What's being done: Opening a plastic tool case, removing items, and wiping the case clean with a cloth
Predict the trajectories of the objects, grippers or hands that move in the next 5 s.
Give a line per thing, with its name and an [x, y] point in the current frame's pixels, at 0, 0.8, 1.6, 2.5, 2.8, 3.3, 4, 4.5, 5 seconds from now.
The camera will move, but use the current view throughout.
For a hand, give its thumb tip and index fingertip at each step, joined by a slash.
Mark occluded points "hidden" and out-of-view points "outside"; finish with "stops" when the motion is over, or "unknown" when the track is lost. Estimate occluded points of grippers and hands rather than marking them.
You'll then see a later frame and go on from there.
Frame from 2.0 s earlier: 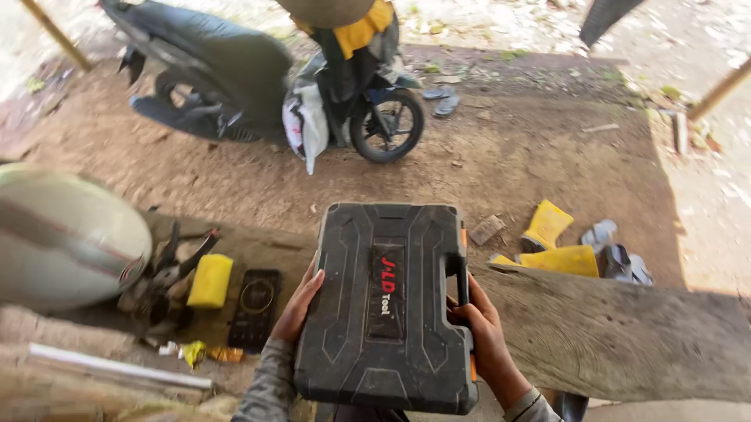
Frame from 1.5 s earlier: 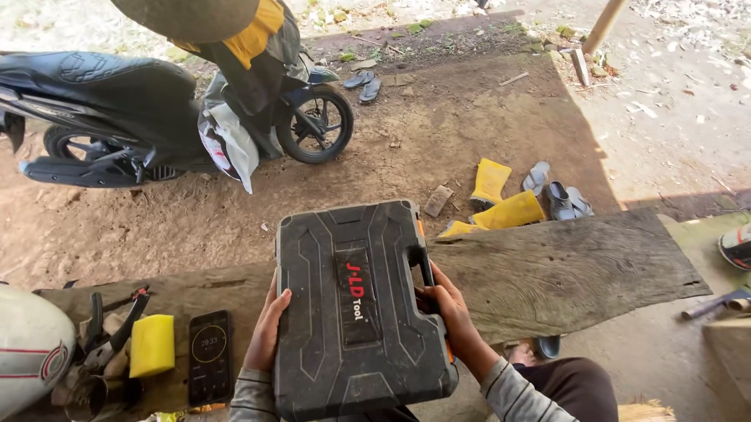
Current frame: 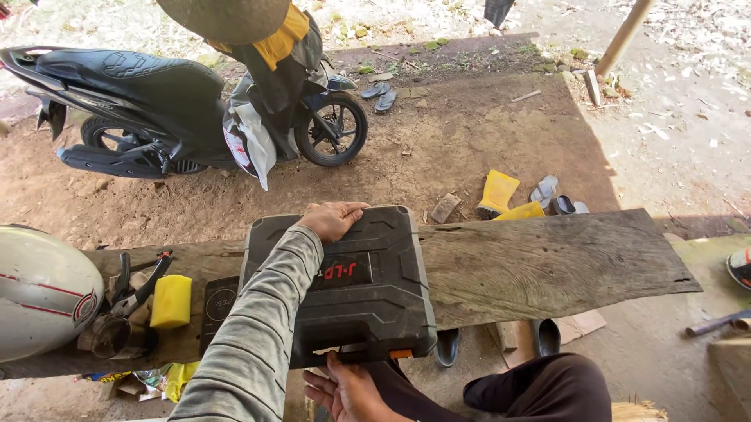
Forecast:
left hand: [362, 211]/[369, 207] [333, 221]/[329, 205] [280, 229]/[280, 211] [277, 256]/[265, 230] [275, 337]/[265, 301] [280, 371]/[289, 369] [273, 366]/[288, 367] [282, 378]/[280, 373] [282, 374]/[285, 376]
right hand: [331, 352]/[324, 354] [336, 377]/[324, 375] [369, 271]/[372, 233] [409, 322]/[400, 288] [429, 355]/[425, 325] [417, 357]/[410, 351] [411, 353]/[413, 350] [414, 370]/[420, 358] [414, 346]/[410, 367]

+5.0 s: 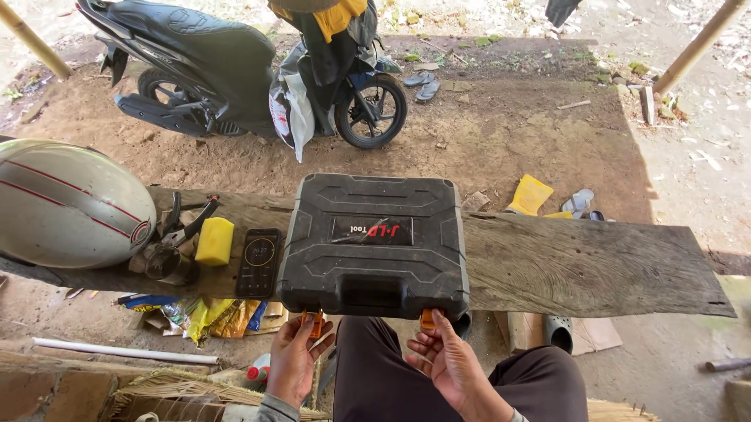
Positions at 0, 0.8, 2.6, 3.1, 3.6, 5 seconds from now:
left hand: [309, 318]/[310, 320] [307, 330]/[305, 322] [355, 307]/[365, 302] [359, 300]/[360, 290] [351, 308]/[362, 307] [350, 303]/[358, 303]
right hand: [437, 312]/[430, 331] [433, 346]/[429, 343] unknown

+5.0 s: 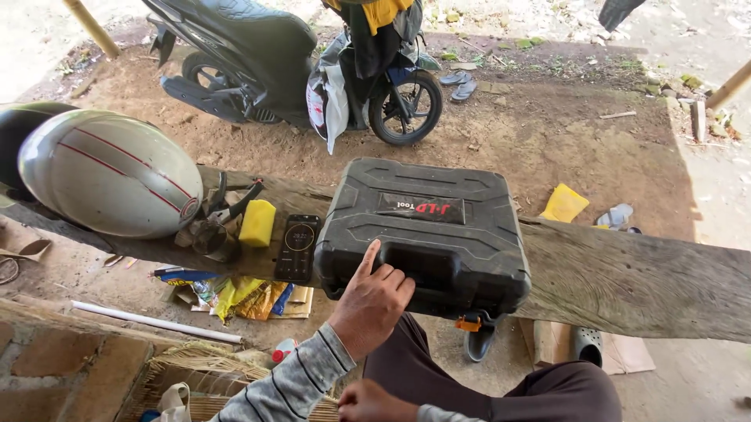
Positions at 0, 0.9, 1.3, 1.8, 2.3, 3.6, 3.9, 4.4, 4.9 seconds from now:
black plastic tool case: [422, 237] [429, 231] [429, 225] [416, 210] [424, 199] [426, 190] stops
left hand: [396, 293]/[402, 293] [421, 201]/[418, 190] [414, 185]/[431, 164] [446, 225]/[436, 191] [433, 247]/[416, 216] [423, 254]/[411, 218] [423, 254]/[410, 219] [437, 304]/[414, 298] [424, 311]/[431, 298]
right hand: [338, 413]/[341, 413] [364, 417]/[365, 418] [532, 217]/[593, 146] [538, 158]/[544, 119] [546, 86]/[544, 66] [516, 106]/[517, 93] [508, 115]/[511, 103] [503, 123]/[511, 108] [507, 128]/[512, 112]

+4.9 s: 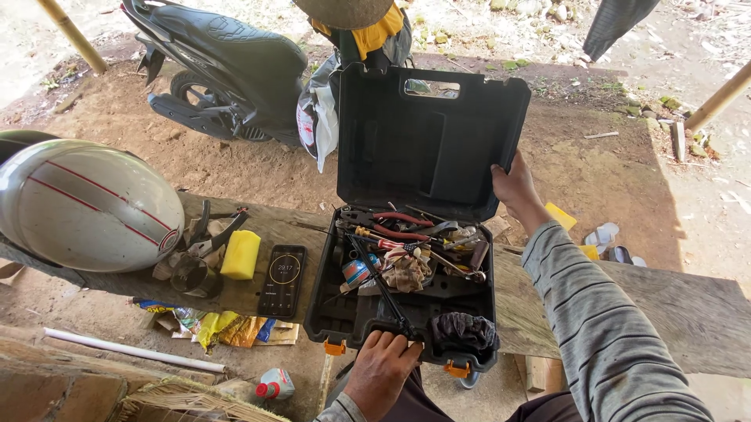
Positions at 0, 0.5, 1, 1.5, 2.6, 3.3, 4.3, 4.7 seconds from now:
black plastic tool case: [414, 223] [414, 228] [415, 230] [414, 229] [415, 229] [416, 226] [459, 288] [411, 294]
tan patterned rag: [406, 270] [406, 270] [420, 276] [421, 271] [459, 345] [407, 316] [356, 383] [423, 347]
black crumpled cloth: [462, 331] [462, 331] [462, 331] [462, 331] [485, 344] [451, 272] [379, 269] [459, 281]
left hand: [413, 355]/[421, 341] [413, 365]/[411, 370] [412, 294]/[408, 270] [410, 279]/[412, 266] [466, 350]/[464, 324] [413, 283]/[415, 259] [344, 280]/[348, 240] [417, 284]/[418, 261]
right hand: [496, 164]/[500, 147] [494, 168]/[499, 151] [498, 169]/[505, 151] [495, 168]/[504, 147] [497, 171]/[503, 151] [497, 172]/[503, 153] [503, 276]/[505, 227] [508, 305]/[495, 266]

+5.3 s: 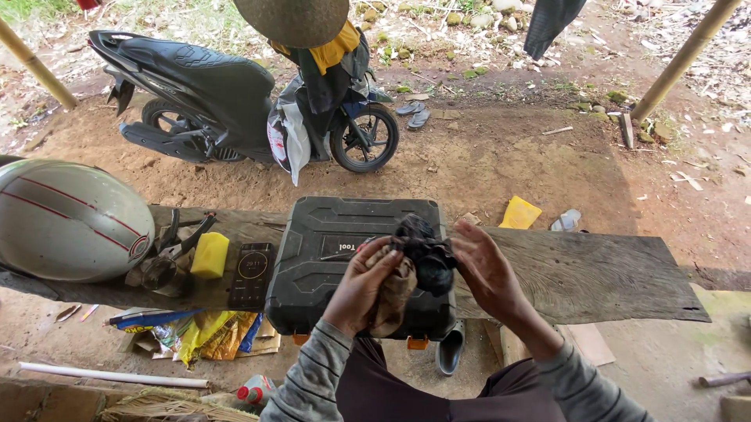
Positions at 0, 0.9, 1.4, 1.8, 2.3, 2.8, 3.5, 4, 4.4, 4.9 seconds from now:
black plastic tool case: [358, 267] [358, 267] [358, 267] [358, 267] [358, 266] [368, 264] [372, 227] [379, 247] [379, 235] [414, 243]
tan patterned rag: [393, 291] [418, 257] [466, 255] [441, 261] [409, 221] [410, 213] [411, 181] [417, 204] [422, 211] [462, 206]
black crumpled cloth: [425, 252] [578, 260] [570, 273] stops
left hand: [400, 255]/[399, 241] [411, 239]/[409, 223] [484, 280]/[487, 244] unknown
right hand: [456, 262]/[459, 222] [557, 271]/[573, 254] [472, 277]/[472, 244] [450, 243]/[457, 217] [409, 237]/[409, 206] [416, 231]/[406, 205] [421, 200]/[410, 171] [427, 225]/[421, 200] [432, 230]/[428, 205] [470, 224]/[466, 199]

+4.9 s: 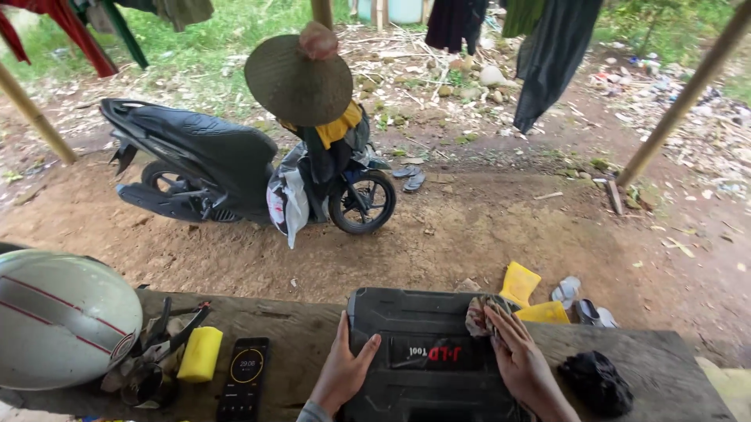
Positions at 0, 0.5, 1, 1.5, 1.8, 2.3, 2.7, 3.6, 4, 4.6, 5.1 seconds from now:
black plastic tool case: [432, 358] [458, 362] [457, 362] [459, 363] [463, 358] [461, 363] [456, 366] [455, 369] [459, 365] stops
tan patterned rag: [482, 315] [506, 312] [504, 309] [470, 322] [445, 321] [436, 341] [488, 332] [478, 293] [400, 300] [394, 291] [398, 325]
left hand: [377, 335]/[342, 312] [401, 325]/[368, 305] [419, 354]/[371, 310] [426, 358]/[388, 315] [429, 371]/[390, 320] [419, 381]/[382, 323] [421, 382]/[383, 324] [421, 381]/[381, 324] [419, 383]/[379, 323] stops
right hand: [492, 337]/[487, 309] [510, 329]/[507, 301] [507, 330]/[506, 302] [462, 350]/[465, 316] [430, 351]/[433, 315] [433, 373]/[420, 335] [487, 355]/[487, 325] [468, 304]/[470, 281] [399, 318]/[390, 292] [392, 305]/[387, 278] [406, 314]/[393, 314]

